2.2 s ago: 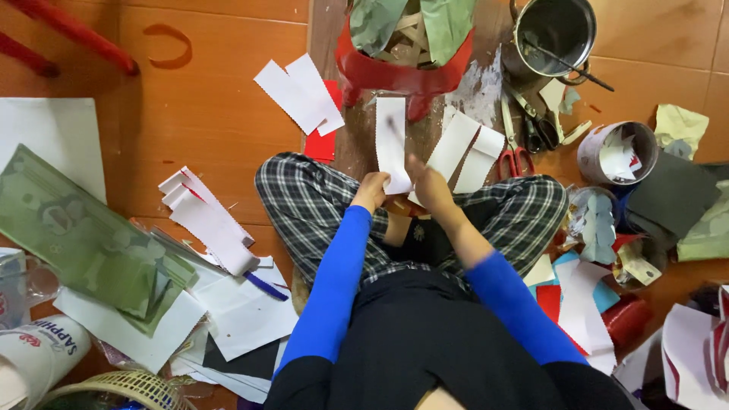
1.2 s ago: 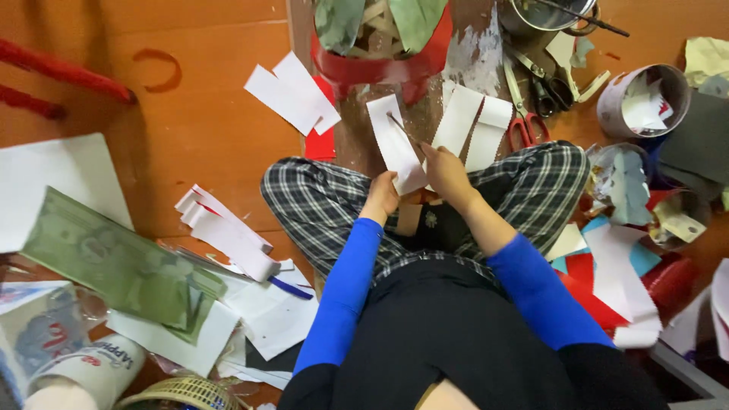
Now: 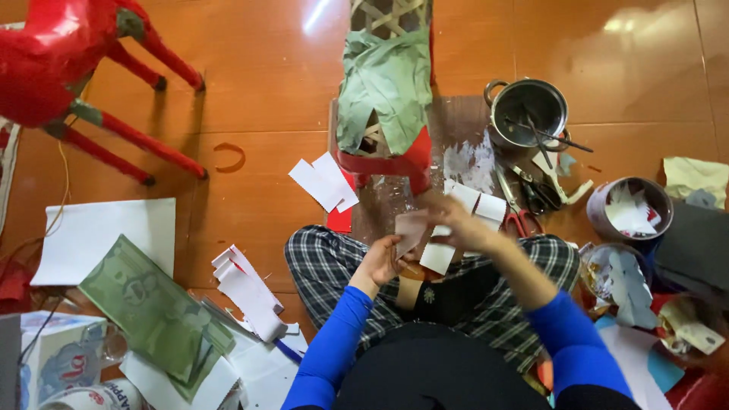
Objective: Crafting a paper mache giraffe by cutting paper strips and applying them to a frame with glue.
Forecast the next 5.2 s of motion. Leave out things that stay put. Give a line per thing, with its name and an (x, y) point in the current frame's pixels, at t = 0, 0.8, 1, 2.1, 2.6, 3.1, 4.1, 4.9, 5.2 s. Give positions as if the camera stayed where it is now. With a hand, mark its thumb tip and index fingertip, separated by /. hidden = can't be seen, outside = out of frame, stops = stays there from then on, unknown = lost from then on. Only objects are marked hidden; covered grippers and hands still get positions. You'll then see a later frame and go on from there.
red and white paper strip: (410, 231) (394, 219) (387, 193) (385, 149) stops
red and white paper strip: (445, 233) (445, 233) (445, 233) (445, 233) (445, 233) (445, 233) (453, 220) (444, 219) (432, 217)
dark glue brush: (538, 139) (538, 139) (538, 139) (538, 139) (538, 139) (538, 139) (538, 139) (537, 119) (524, 134)
left hand: (400, 233)/(410, 238) (383, 218)/(383, 217) (335, 192)/(331, 189) (336, 124)/(345, 130) (325, 137)/(329, 120) (343, 150)/(344, 125) (325, 162)/(334, 155) (433, 240)/(422, 230) (418, 235)/(415, 226)
right hand: (426, 238)/(421, 202) (404, 232)/(403, 225) (432, 202)/(436, 193) (434, 121)/(434, 125) (447, 136)/(454, 101) (428, 133)/(428, 105) (455, 183)/(449, 175) (537, 143)/(538, 140) (524, 167)/(524, 161)

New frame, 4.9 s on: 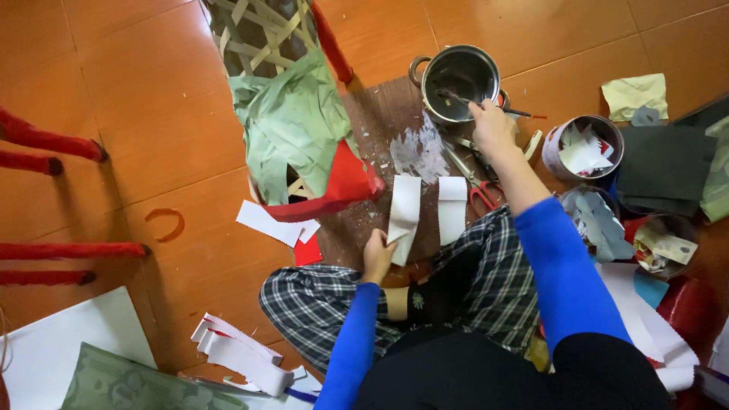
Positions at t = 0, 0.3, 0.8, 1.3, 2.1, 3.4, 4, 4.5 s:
red and white paper strip: (403, 219) (391, 220) (381, 228) (371, 230) (366, 222) (365, 233) (371, 247) (368, 256)
dark glue brush: (462, 100) (453, 125) (462, 145) (436, 265) (403, 291) (352, 228) (463, 119) (450, 134)
left hand: (400, 244)/(386, 237) (384, 244)/(378, 234) (377, 249)/(372, 241) (372, 253)/(368, 246) (363, 244)/(373, 245) (366, 255)/(369, 254) (358, 258)/(370, 254) (350, 281)/(333, 254)
right hand: (471, 117)/(471, 112) (465, 151)/(463, 142) (472, 150)/(464, 147) (441, 240)/(437, 239) (431, 295)/(422, 283) (379, 246)/(367, 230) (473, 156)/(475, 147) (376, 273)/(373, 268)

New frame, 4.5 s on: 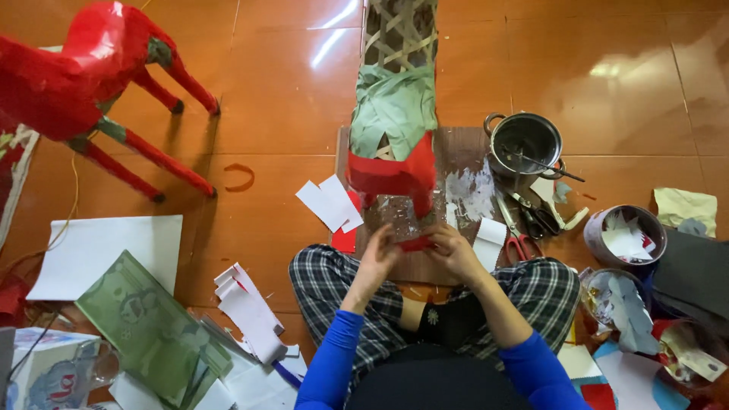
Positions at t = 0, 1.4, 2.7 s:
red and white paper strip: (415, 243) (390, 142) (396, 147)
left hand: (396, 251)/(390, 225) (333, 122)/(339, 144) (345, 135)/(347, 119)
right hand: (422, 251)/(420, 246) (446, 143)/(429, 151) (442, 142)/(453, 122)

